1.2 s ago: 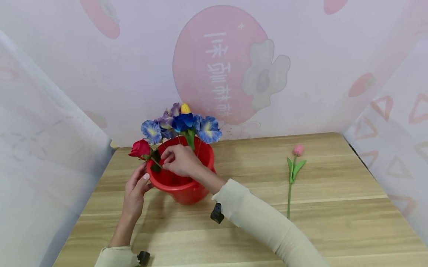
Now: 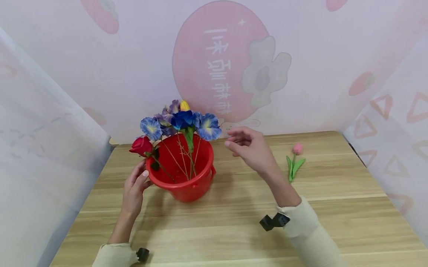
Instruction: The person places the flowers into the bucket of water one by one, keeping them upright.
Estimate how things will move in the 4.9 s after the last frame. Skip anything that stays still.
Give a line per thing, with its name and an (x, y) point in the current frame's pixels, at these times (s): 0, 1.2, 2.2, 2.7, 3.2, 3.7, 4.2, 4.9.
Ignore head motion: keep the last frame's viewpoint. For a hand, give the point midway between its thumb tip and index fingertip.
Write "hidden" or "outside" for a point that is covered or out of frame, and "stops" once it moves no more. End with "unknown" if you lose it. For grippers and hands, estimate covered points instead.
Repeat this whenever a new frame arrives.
pink tulip with green stem: (291, 181) (291, 181) (289, 182) (289, 183) (292, 182) (286, 164) (275, 148) (247, 123)
right hand: (219, 139) (286, 158) (283, 172) (282, 174) (281, 173) (277, 158) (266, 143) (239, 120)

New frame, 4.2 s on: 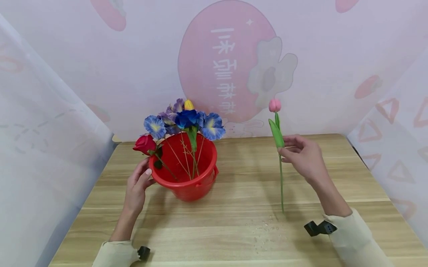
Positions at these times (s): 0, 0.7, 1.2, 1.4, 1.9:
pink tulip with green stem: (280, 150) (253, 124) (229, 113) (218, 109) (197, 105)
right hand: (270, 145) (244, 120) (219, 108) (208, 104) (189, 99)

